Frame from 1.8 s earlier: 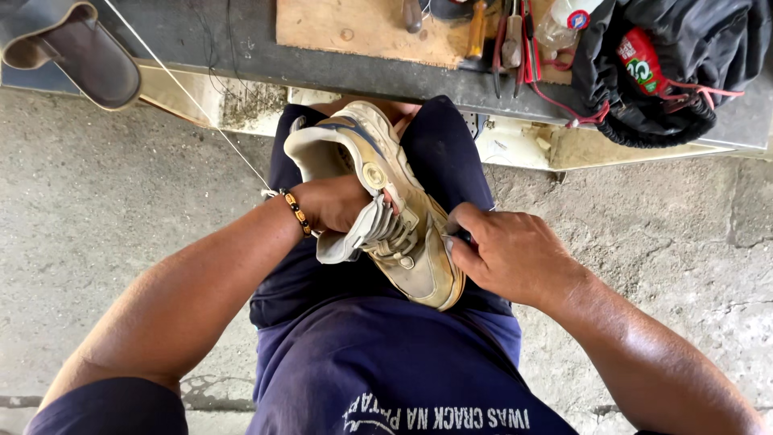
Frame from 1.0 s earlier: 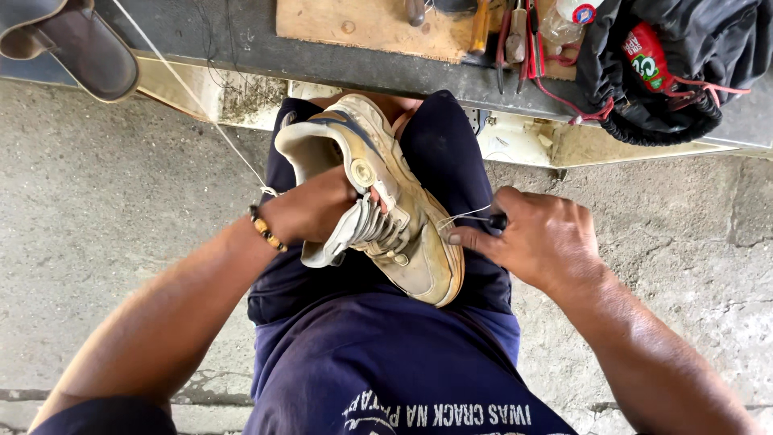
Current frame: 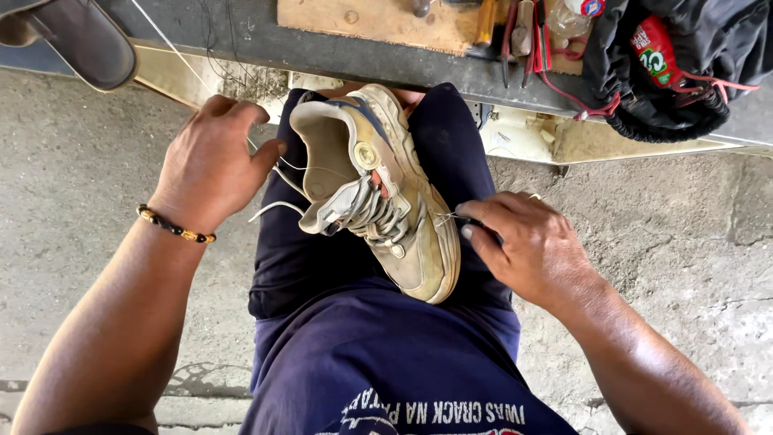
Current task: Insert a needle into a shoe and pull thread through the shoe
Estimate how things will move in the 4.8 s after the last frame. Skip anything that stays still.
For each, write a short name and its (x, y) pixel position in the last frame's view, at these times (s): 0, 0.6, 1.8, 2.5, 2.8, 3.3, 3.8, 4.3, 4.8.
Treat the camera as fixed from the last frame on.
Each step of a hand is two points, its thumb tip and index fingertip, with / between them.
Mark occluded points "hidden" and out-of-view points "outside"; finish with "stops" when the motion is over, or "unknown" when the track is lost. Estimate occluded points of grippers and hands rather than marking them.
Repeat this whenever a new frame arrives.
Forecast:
red-handled stitching awl: (478, 225) (487, 232) (539, 248) (474, 241) (497, 228) (479, 247) (474, 250) (471, 238) (467, 227)
white thread: (251, 145) (247, 138) (242, 132) (238, 126) (238, 133) (253, 141) (253, 141) (253, 141) (242, 140)
left hand: (276, 148)/(262, 122) (337, 180)/(333, 174) (327, 175)/(328, 184) (325, 176)/(287, 183) (345, 160)/(334, 185) (389, 175)/(408, 174) (403, 183)/(421, 185) (414, 206)/(426, 187) (368, 167)/(358, 177)
right hand: (467, 225)/(459, 208) (476, 235)/(467, 218) (546, 248)/(520, 236) (454, 232)/(471, 245) (490, 233)/(479, 214) (471, 249)/(454, 226) (471, 251)/(452, 239) (442, 262)/(435, 250) (459, 241)/(454, 223)

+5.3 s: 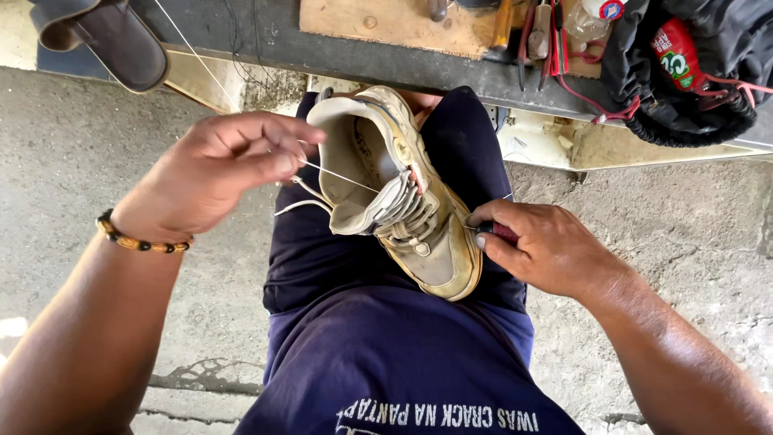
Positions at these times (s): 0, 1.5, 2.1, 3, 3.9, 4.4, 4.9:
red-handled stitching awl: (493, 228) (503, 247) (496, 225) (495, 235) (655, 252) (490, 234) (488, 244)
white thread: (316, 167) (265, 157) (311, 163) (266, 138) (267, 133) (249, 118) (256, 123)
left hand: (292, 163)/(301, 161) (386, 193)/(371, 200) (312, 155)/(304, 136) (349, 191)/(353, 185) (349, 156)/(339, 166) (308, 116)/(315, 147) (337, 170)/(304, 181)
right hand: (483, 238)/(472, 220) (469, 266)/(484, 236) (489, 229)/(481, 213) (492, 239)/(480, 225) (672, 230)/(689, 226) (469, 231)/(478, 245) (470, 234)/(478, 244)

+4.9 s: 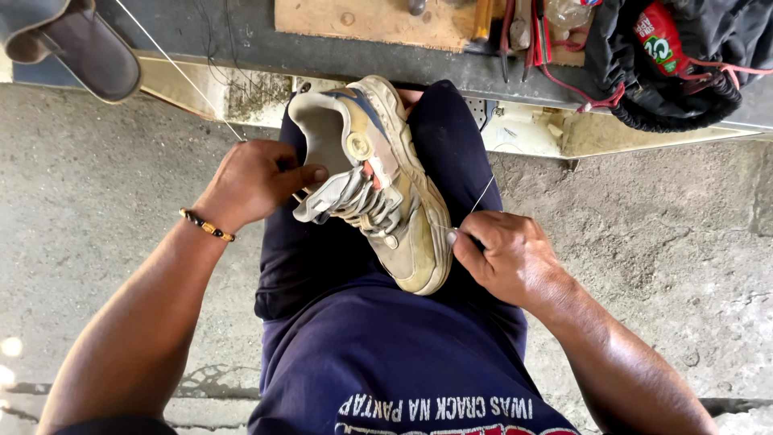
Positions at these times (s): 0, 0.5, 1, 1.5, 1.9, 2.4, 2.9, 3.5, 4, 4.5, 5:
worn beige sneaker: (377, 187) (376, 191) (355, 233) (382, 204) stops
red-handled stitching awl: (473, 240) (502, 227) (428, 207) (414, 144) (533, 308) (589, 372) (582, 338) (573, 331) (568, 319) (567, 381) (538, 319)
white thread: (232, 128) (235, 145) (213, 125) stops
left hand: (318, 172)/(285, 185) (356, 188)/(359, 182) (378, 179)/(384, 126) (421, 173)/(425, 134) (525, 314)/(557, 297) (605, 414)/(616, 396) (586, 355)/(624, 339) (577, 348)/(609, 333) (581, 340)/(605, 329) (565, 397)/(593, 386) (538, 336)/(557, 326)
right hand: (455, 232)/(464, 241) (493, 230)/(482, 221) (431, 175)/(436, 158) (468, 67)/(471, 15) outside outside outside outside outside outside outside

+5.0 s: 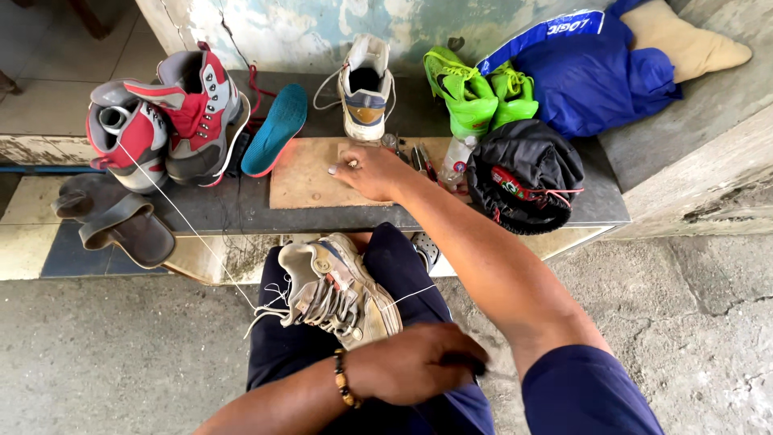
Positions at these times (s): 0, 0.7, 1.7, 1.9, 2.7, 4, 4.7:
worn beige sneaker: (341, 290) (341, 290) (337, 296) (342, 297) (341, 296) (331, 301) (356, 304)
red-handled stitching awl: (464, 361) (409, 281) (433, 331) (431, 330) (426, 326) hidden (433, 317)
left hand: (464, 371)/(481, 367) (295, 259)/(298, 243) (368, 337)/(385, 312) (374, 332)/(386, 311) (371, 341)/(387, 315) (367, 355)/(385, 329) (278, 293)/(280, 283)
right hand: (331, 170)/(339, 174) (400, 284)/(392, 282) (416, 336)/(408, 315) (419, 329)/(403, 312) (420, 323)/(411, 320) (396, 353)/(394, 341) (425, 326)/(415, 315)

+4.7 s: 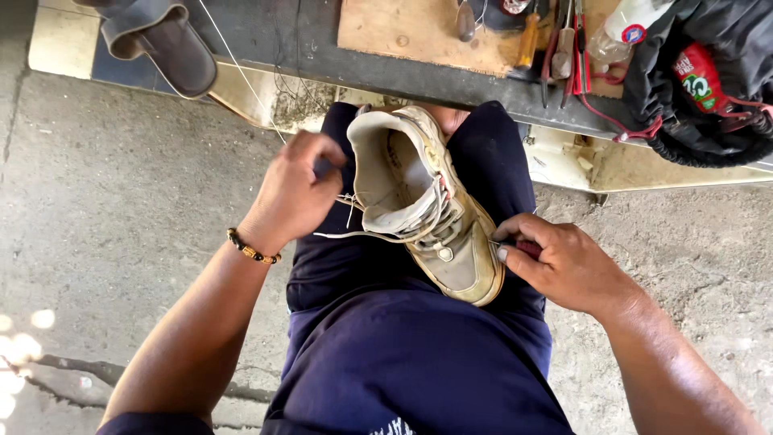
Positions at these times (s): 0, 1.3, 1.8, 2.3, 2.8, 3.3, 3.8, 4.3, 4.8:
red-handled stitching awl: (522, 247) (521, 247) (522, 249) (519, 245) (512, 244) (506, 247) (524, 250) (522, 256) (514, 261)
white thread: (280, 135) (334, 173) (267, 156) (332, 165) (394, 166) (292, 150) (302, 158) (294, 154) (290, 148)
left hand: (337, 171)/(342, 159) (331, 191)/(334, 168) (178, 103)/(191, 109) (341, 171)/(345, 153) (357, 148)/(362, 160) (424, 227)/(435, 214) (417, 221)/(422, 206) (405, 243)/(419, 212) (371, 170)/(374, 158)
right hand: (507, 254)/(497, 236) (507, 256)/(499, 236) (509, 250)/(499, 236) (506, 249)/(499, 234) (502, 255)/(502, 232) (493, 254)/(510, 244) (493, 247)/(535, 250) (489, 261)/(497, 252) (486, 270)/(499, 257)

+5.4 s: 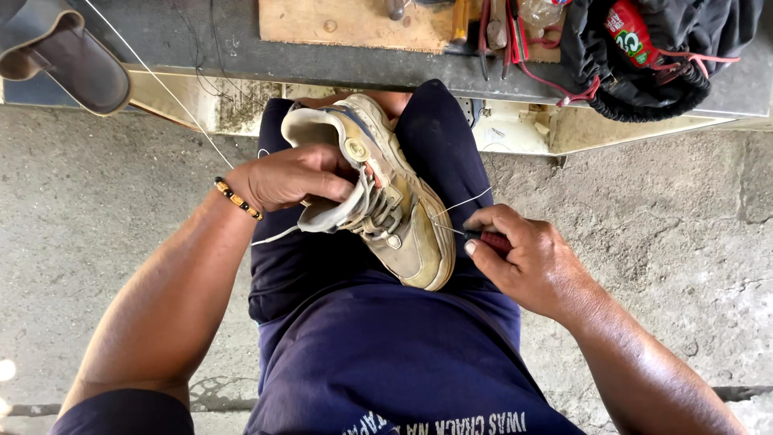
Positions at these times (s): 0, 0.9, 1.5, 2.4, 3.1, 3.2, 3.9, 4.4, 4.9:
red-handled stitching awl: (488, 239) (477, 224) (484, 223) (480, 221) (478, 219) (477, 219) (457, 220) (461, 218) (495, 230)
white thread: (220, 152) (217, 180) (270, 169) (278, 162) (297, 194) (297, 189) (219, 166) (220, 165) (246, 174)
left hand: (359, 194)/(372, 190) (407, 238)/(390, 230) (271, 169)/(274, 169) (259, 154)/(257, 149) (262, 172)/(273, 168) (283, 196)/(289, 182) (367, 203)/(389, 199) (375, 226)/(392, 215) (381, 218)/(384, 208)
right hand: (477, 249)/(472, 226) (459, 235)/(459, 218) (471, 229)/(460, 214) (469, 227)/(460, 212) (465, 228)/(458, 213) (466, 228)/(460, 214) (461, 230)/(465, 218) (455, 231)/(460, 214) (485, 231)/(475, 234)

